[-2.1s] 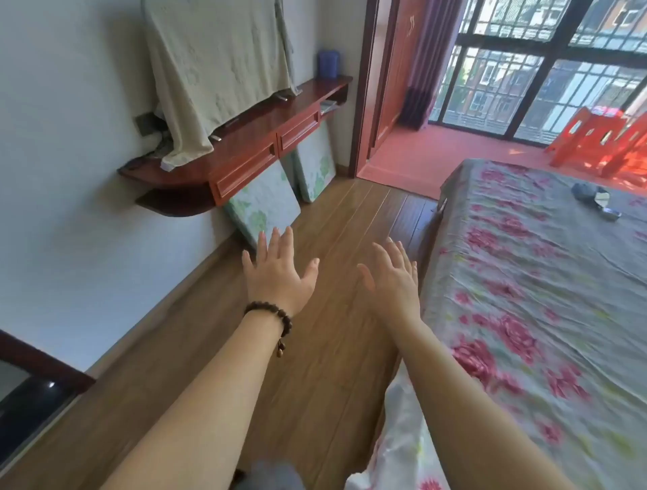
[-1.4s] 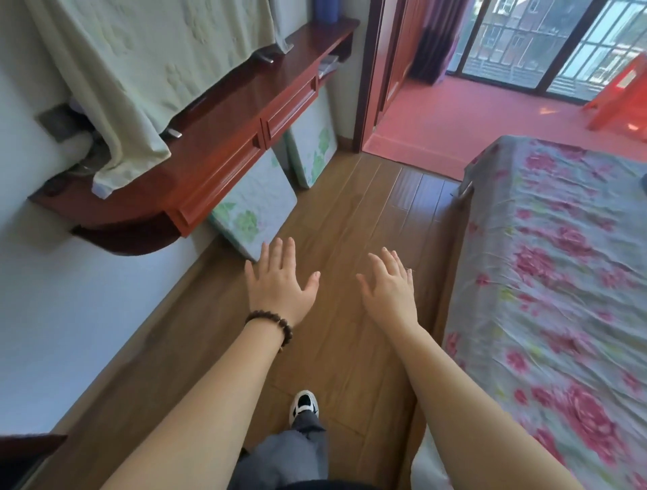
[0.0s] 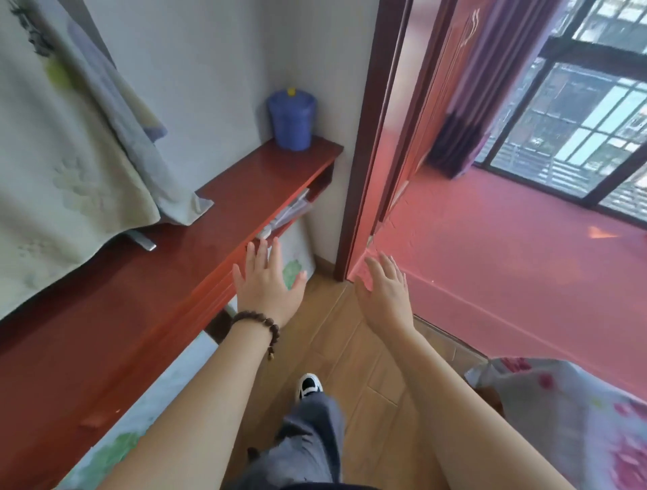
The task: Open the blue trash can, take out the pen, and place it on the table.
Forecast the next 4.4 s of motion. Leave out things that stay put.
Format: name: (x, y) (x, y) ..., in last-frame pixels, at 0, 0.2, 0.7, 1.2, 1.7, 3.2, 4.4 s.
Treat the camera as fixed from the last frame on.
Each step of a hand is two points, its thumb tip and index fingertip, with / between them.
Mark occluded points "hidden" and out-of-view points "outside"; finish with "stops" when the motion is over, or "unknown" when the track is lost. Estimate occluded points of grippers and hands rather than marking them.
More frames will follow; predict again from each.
blue trash can lid with yellow knob: (291, 98) (291, 98) (291, 98) (291, 98) (296, 95) (267, 167) (267, 167)
dark pen: hidden hidden hidden hidden hidden (300, 104) (267, 77)
left hand: (301, 268)/(274, 235) (296, 195)/(272, 169) (296, 124)/(273, 107) (297, 96)/(278, 90) (292, 89)/(288, 93) (297, 111)/(299, 109) (261, 87)/(254, 85)
right hand: (359, 277)/(368, 255) (343, 198)/(352, 184) (324, 121)/(329, 110) (312, 104)/(310, 94) (310, 109)/(312, 97) (307, 108)/(311, 96) (302, 104)/(304, 91)

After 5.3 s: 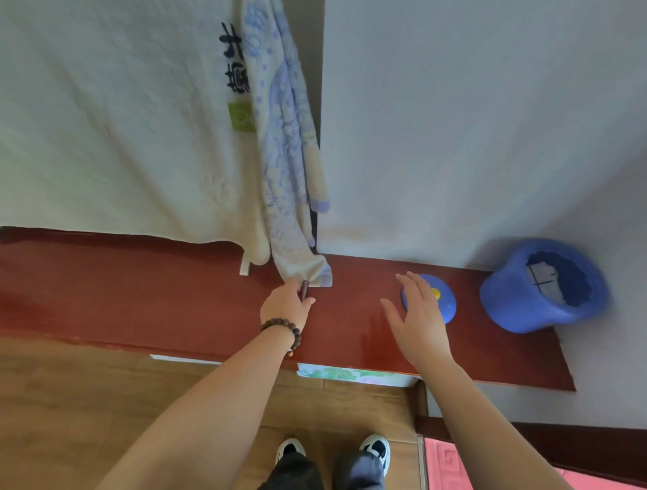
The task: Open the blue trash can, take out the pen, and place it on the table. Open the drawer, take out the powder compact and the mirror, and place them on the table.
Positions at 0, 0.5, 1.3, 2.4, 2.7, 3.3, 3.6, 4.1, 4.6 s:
blue trash can lid with yellow knob: (436, 298) (436, 298) (440, 299) (569, 278) (559, 275) (559, 275) hidden hidden hidden
dark pen: (302, 293) (302, 300) (300, 310) (300, 310) (300, 310) (300, 310) (300, 310) (300, 310) hidden
left hand: (313, 294)/(298, 287) (331, 287)/(317, 277) (439, 293)/(436, 285) (577, 272)/(570, 261) (563, 269)/(552, 233) (244, 330)/(219, 297) outside outside outside
right hand: (385, 299)/(398, 276) (401, 295)/(417, 271) (544, 309)/(596, 289) (549, 306)/(607, 295) (563, 298)/(615, 280) (292, 328)/(307, 291) (87, 414)/(113, 369) outside outside

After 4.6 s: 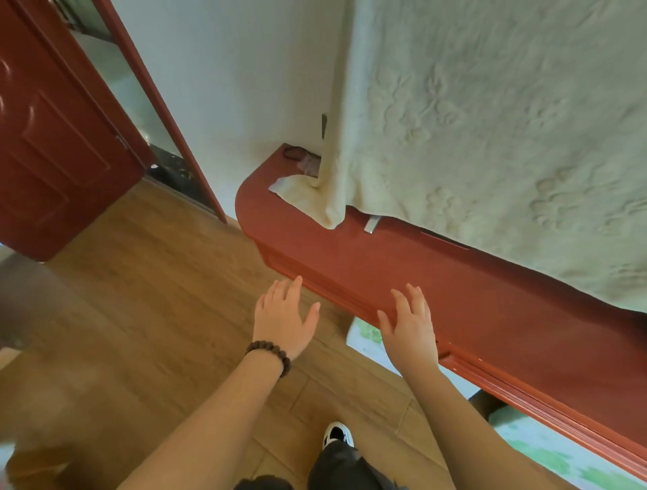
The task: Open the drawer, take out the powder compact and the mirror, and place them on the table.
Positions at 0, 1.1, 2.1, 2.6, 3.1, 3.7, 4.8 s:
red-fronted wooden drawer: (349, 306) (349, 306) (313, 344) (291, 375) (277, 393) stops
round white powder compact: hidden hidden (241, 313) (241, 313) (241, 313) (261, 313) (351, 248)
yellow hand mirror: hidden hidden (238, 294) (238, 294) (238, 294) (286, 300) (391, 246)
left hand: (315, 300)/(297, 273) (286, 255)/(259, 240) (260, 332)/(260, 289) (245, 354)/(243, 331) (263, 342)/(262, 305) (273, 331)/(278, 303) (359, 268)/(356, 232)
right hand: (382, 309)/(395, 289) (353, 329)/(379, 317) (301, 345)/(321, 350) (281, 382)/(304, 385) (289, 356)/(320, 351) (316, 353)/(326, 354) (406, 293)/(402, 299)

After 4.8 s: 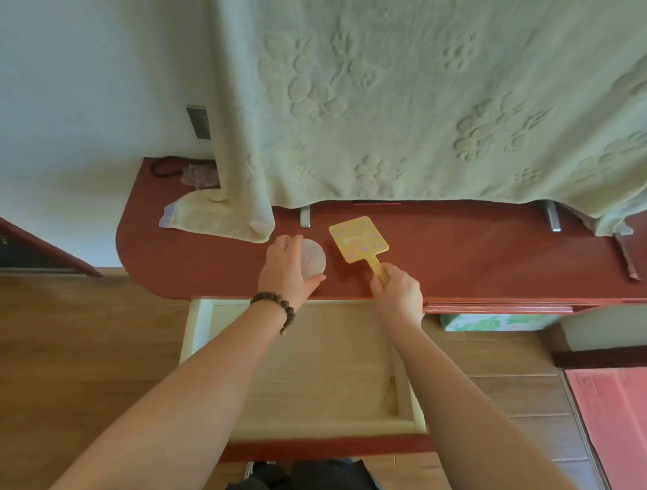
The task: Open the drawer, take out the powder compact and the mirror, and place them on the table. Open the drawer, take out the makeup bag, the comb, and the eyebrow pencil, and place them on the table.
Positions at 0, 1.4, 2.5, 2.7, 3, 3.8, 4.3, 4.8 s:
red-fronted wooden drawer: (308, 447) (308, 447) (302, 340) (301, 330) (300, 312) (294, 306) stops
left hand: (323, 273)/(301, 237) (269, 410)/(249, 369) (273, 357)/(229, 315) (282, 338)/(206, 335) (284, 325)/(217, 321) (312, 339)/(278, 300) (441, 356)/(415, 303) (510, 337)/(471, 300)
right hand: (382, 277)/(380, 284) (326, 405)/(348, 363) (340, 353)/(409, 344) (339, 336)/(405, 336) (339, 320)/(400, 318) (376, 329)/(415, 309) (484, 375)/(518, 364) (578, 338)/(593, 327)

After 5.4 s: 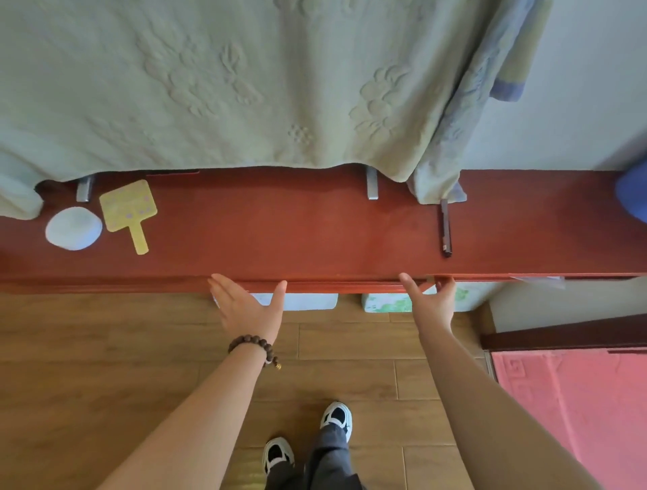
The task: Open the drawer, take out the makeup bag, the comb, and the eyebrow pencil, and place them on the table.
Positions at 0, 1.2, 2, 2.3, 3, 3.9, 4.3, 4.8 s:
red-fronted wooden drawer: (329, 286) (324, 383) (335, 429) stops
beige makeup bag: hidden (312, 347) (312, 347) (312, 347) (314, 339) (188, 224) (189, 220) (196, 221)
cream comb: hidden (354, 332) (354, 332) (354, 332) (358, 321) (241, 209) (236, 221) (248, 224)
left hand: (282, 281)/(213, 276) (267, 405)/(240, 390) (289, 394)/(263, 361) (327, 341)/(286, 339) (307, 351)/(300, 351) (173, 235)/(168, 240) (200, 239)/(185, 212) (214, 253)/(196, 217)
right hand: (401, 272)/(440, 273) (316, 401)/(340, 370) (334, 385)/(351, 377) (354, 331)/(377, 325) (361, 335)/(367, 319) (255, 221)/(258, 202) (248, 230)/(247, 218) (251, 238)/(257, 235)

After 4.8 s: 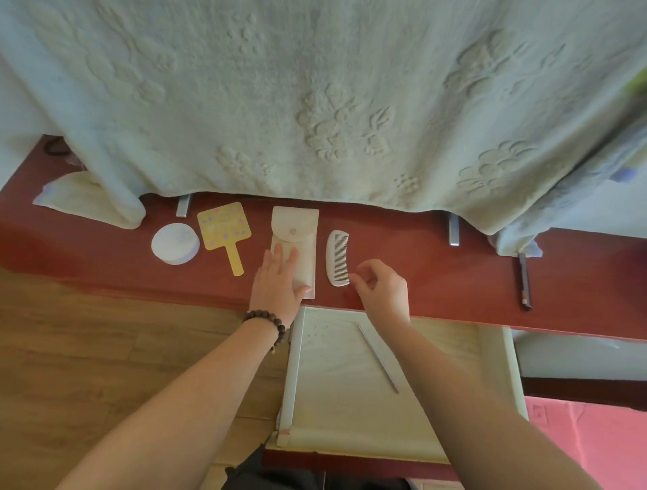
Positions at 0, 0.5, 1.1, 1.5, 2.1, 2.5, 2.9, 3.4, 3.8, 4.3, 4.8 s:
dark pen: (525, 281) (525, 281) (525, 281) (525, 281) (525, 281) (525, 281) (522, 282) (418, 256) (413, 260) (414, 266) (414, 266)
thin pale eyebrow pencil: (376, 358) (376, 358) (370, 346) (373, 264) (368, 264) stops
left hand: (307, 282)/(292, 246) (316, 284)/(290, 247) (316, 284)/(291, 247) (316, 283)/(290, 246) (319, 283)/(293, 245) (433, 303)/(418, 262) (448, 314)/(429, 270) (405, 302)/(381, 260) (375, 320)/(350, 282) (370, 369)/(341, 332) outside/(335, 436)
right hand: (353, 275)/(358, 273) (371, 354)/(383, 341) (373, 351)/(373, 352) (372, 255)/(375, 255) (371, 252)/(382, 253) (504, 283)/(526, 280) (522, 289)/(529, 293) (420, 270)/(423, 268) (410, 269)/(421, 273) (431, 328)/(441, 308) (444, 475)/(473, 436)

